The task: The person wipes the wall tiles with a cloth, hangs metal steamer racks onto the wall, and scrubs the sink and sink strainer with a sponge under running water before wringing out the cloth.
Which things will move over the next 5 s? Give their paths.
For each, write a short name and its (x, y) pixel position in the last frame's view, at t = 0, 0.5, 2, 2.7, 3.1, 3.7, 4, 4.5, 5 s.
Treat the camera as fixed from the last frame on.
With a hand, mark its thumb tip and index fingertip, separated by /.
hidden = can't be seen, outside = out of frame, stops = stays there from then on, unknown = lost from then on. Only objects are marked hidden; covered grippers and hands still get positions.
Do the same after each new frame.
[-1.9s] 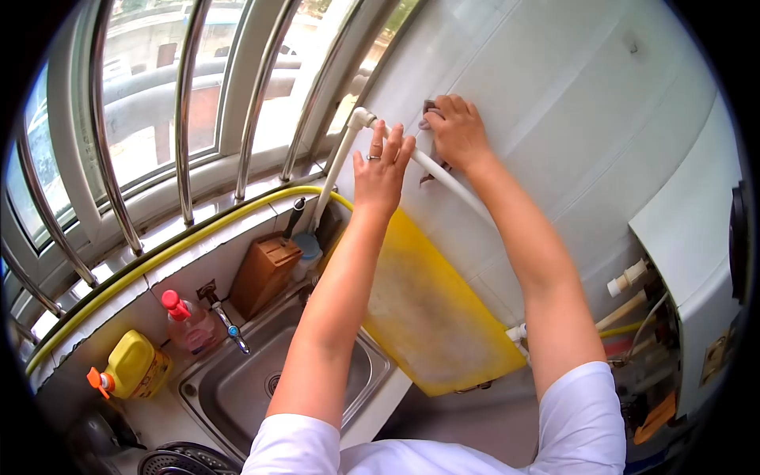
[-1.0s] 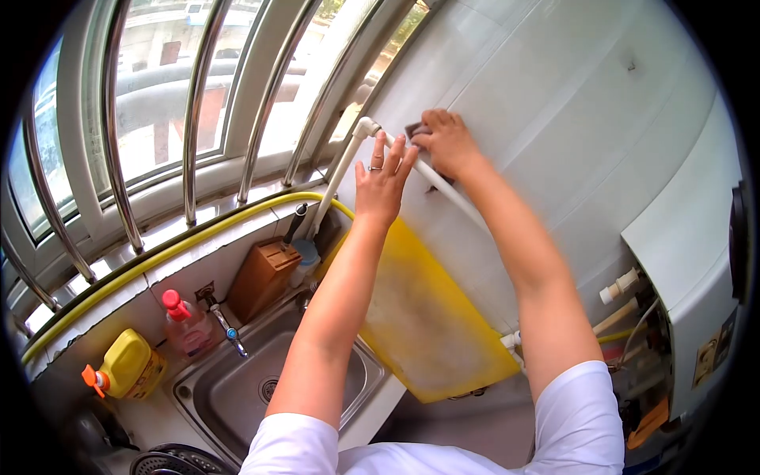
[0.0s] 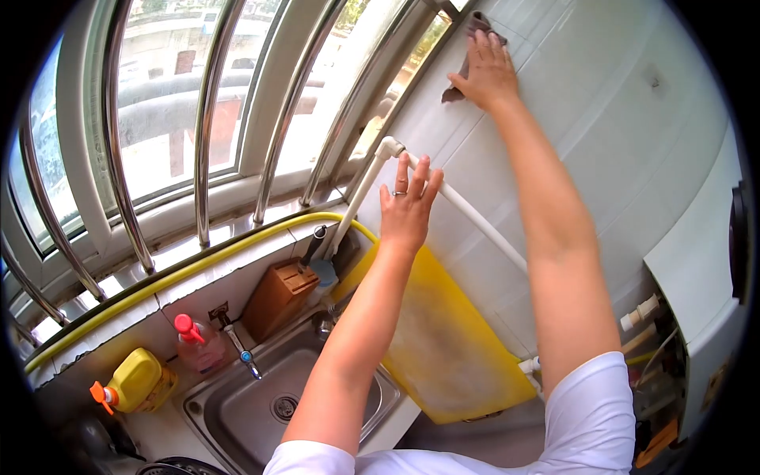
gray-brown cloth: (470, 57) (401, 131) (503, 82) (629, 202) (651, 149) (629, 74) (636, 81) (623, 116) (665, 159)
left hand: (417, 200)/(435, 172) (412, 202)/(437, 173) (430, 209)/(452, 183) stops
right hand: (457, 70)/(473, 37) (426, 156)/(408, 147) (514, 119)/(499, 96) (597, 204)/(640, 195) (625, 146)/(660, 141) (620, 84)/(631, 65) (630, 89)/(637, 69) (613, 131)/(627, 102) (641, 155)/(675, 155)

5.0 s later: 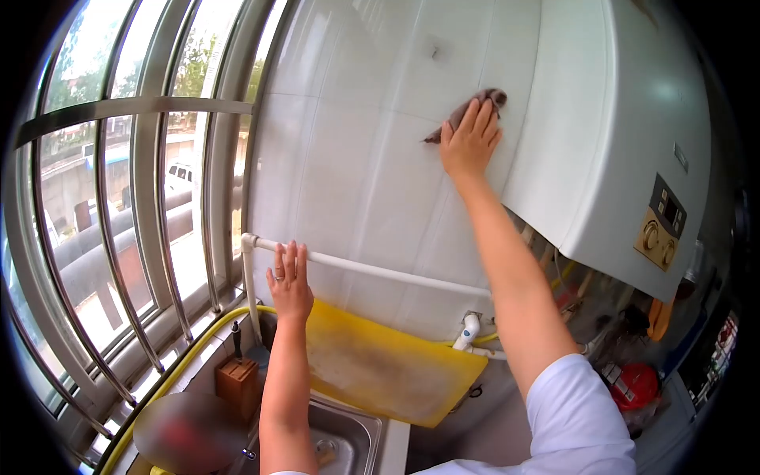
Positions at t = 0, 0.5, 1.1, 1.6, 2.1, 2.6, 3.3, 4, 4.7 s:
gray-brown cloth: (469, 113) (495, 116) (494, 133) (491, 156) (426, 227) (421, 210) (477, 171) (456, 85) (340, 288)
left hand: (296, 278)/(302, 246) (294, 279)/(302, 246) (295, 278)/(303, 245) (298, 278)/(305, 245) (432, 243)/(415, 214) (428, 214)/(416, 194) (475, 206)/(487, 186) (468, 118)/(465, 90) (296, 276)/(319, 259)
right hand: (445, 126)/(477, 102) (473, 116)/(510, 107) (472, 135)/(508, 123) (471, 167)/(504, 148) (430, 233)/(420, 217) (459, 231)/(469, 208) (443, 246)/(452, 216) (441, 246)/(454, 210) (442, 247)/(456, 212)

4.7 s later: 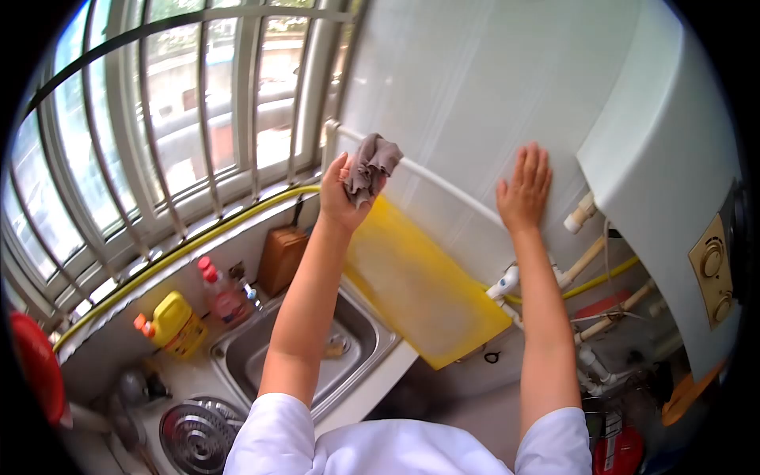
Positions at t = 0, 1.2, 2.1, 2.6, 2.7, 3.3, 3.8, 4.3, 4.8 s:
gray-brown cloth: (372, 167) (284, 439) (288, 449) stops
large steel steamer rack with hexagon pattern: (221, 423) (221, 423) (229, 438) (218, 439) (212, 434) (254, 338) (363, 171) (504, 30) (513, 15)
silver steamer rack with concentric rings: (197, 441) (197, 441) (203, 448) (194, 463) (187, 461) (211, 374) (241, 370) (252, 375) (253, 376)
left hand: (346, 153)/(371, 146) outside outside outside outside (214, 420)/(215, 412) (232, 412)/(231, 400) (233, 413)/(235, 402) (235, 413)/(239, 403)
right hand: (504, 180)/(523, 147) (273, 426)/(262, 416) (257, 427)/(247, 409) (254, 439)/(250, 431) (236, 418)/(233, 417) (296, 351)/(298, 352) (436, 240)/(440, 245) (518, 79)/(527, 75) (526, 59)/(534, 59)

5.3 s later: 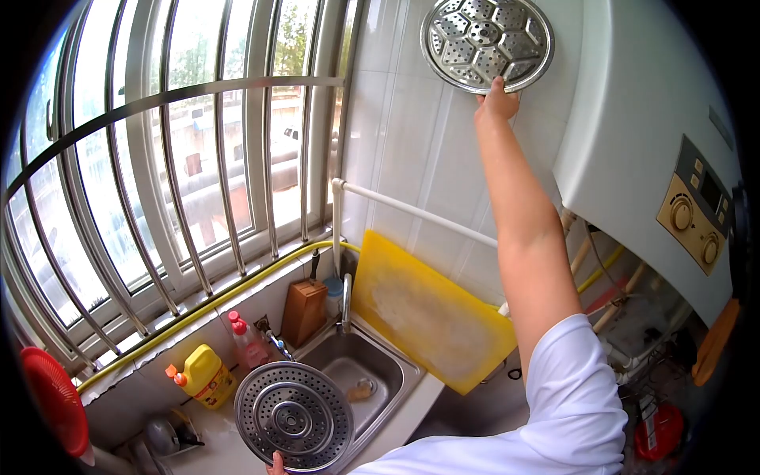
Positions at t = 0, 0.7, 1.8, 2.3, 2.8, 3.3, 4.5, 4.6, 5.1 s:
silver steamer rack with concentric rings: (293, 417) (292, 411) (324, 370) (317, 370) (304, 382) (326, 342) (343, 327) (362, 242) (479, 53)
dark perforated steamer rack: hidden hidden hidden (346, 323) (351, 287) (365, 264) (301, 386) (298, 359) (305, 405)
left hand: (276, 450)/(281, 442) (276, 448)/(281, 439) (289, 405)/(286, 391) (274, 403)/(273, 395) (256, 418)/(261, 409) (268, 384)/(281, 371) (256, 396)/(271, 374) (249, 401)/(261, 381) (281, 437)/(269, 424)
right hand: (496, 76)/(502, 77) (493, 86)/(493, 91) (364, 326)/(349, 341) (376, 323)/(367, 326) (415, 276)/(402, 270) (412, 281)/(404, 277) (410, 290)/(402, 285) (435, 231)/(429, 228) (499, 90)/(499, 91)

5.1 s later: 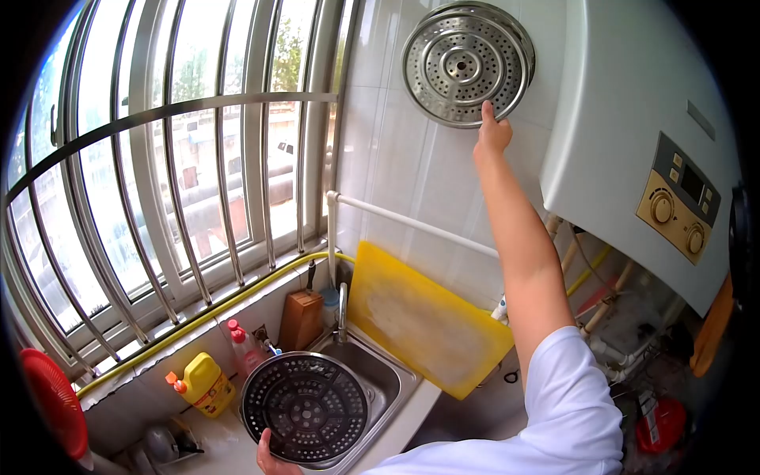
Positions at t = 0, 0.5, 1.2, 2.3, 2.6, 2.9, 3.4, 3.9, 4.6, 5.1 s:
dark perforated steamer rack: (304, 408) (288, 409) (287, 411) (362, 233) (460, 81) (458, 76) (454, 83) (460, 90) hidden hidden
left hand: (281, 441)/(269, 428) (254, 445)/(258, 433) (253, 445)/(257, 433) (281, 398)/(276, 381) (277, 426)/(276, 419) (275, 438)/(275, 432) (273, 441)/(273, 435) (277, 447)/(275, 442) outside outside
right hand: (484, 102)/(485, 102) (479, 94)/(482, 98) (480, 102)/(479, 109) (419, 226)/(418, 230) (479, 107)/(476, 121) (477, 103)/(473, 115) (474, 109)/(472, 121) (477, 146)/(475, 148) (389, 408)/(386, 407) (393, 419)/(388, 419)

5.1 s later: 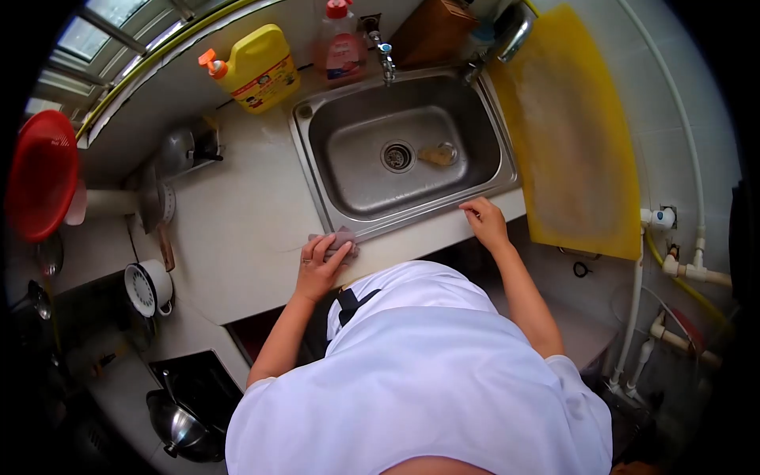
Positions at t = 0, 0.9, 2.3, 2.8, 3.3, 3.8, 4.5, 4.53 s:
gray-brown cloth: (337, 245) (385, 184) (366, 190) stops
round metal sink strainer: (398, 156) (398, 156) (464, 195) (502, 277) (513, 312) (508, 291) (511, 288) (512, 287)
left hand: (344, 266)/(351, 246) (387, 186)/(391, 176) (444, 206)/(454, 201) (503, 272)/(514, 259) (520, 303)/(529, 304) (513, 271)/(514, 287) (514, 274)/(517, 278) (514, 273)/(517, 277)
right hand: (468, 211)/(463, 206) (454, 195)/(450, 190) (474, 211)/(492, 191) (515, 285)/(517, 273) (510, 309)/(526, 302) (515, 284)/(529, 279) (513, 297)/(511, 293) (512, 297)/(512, 291)

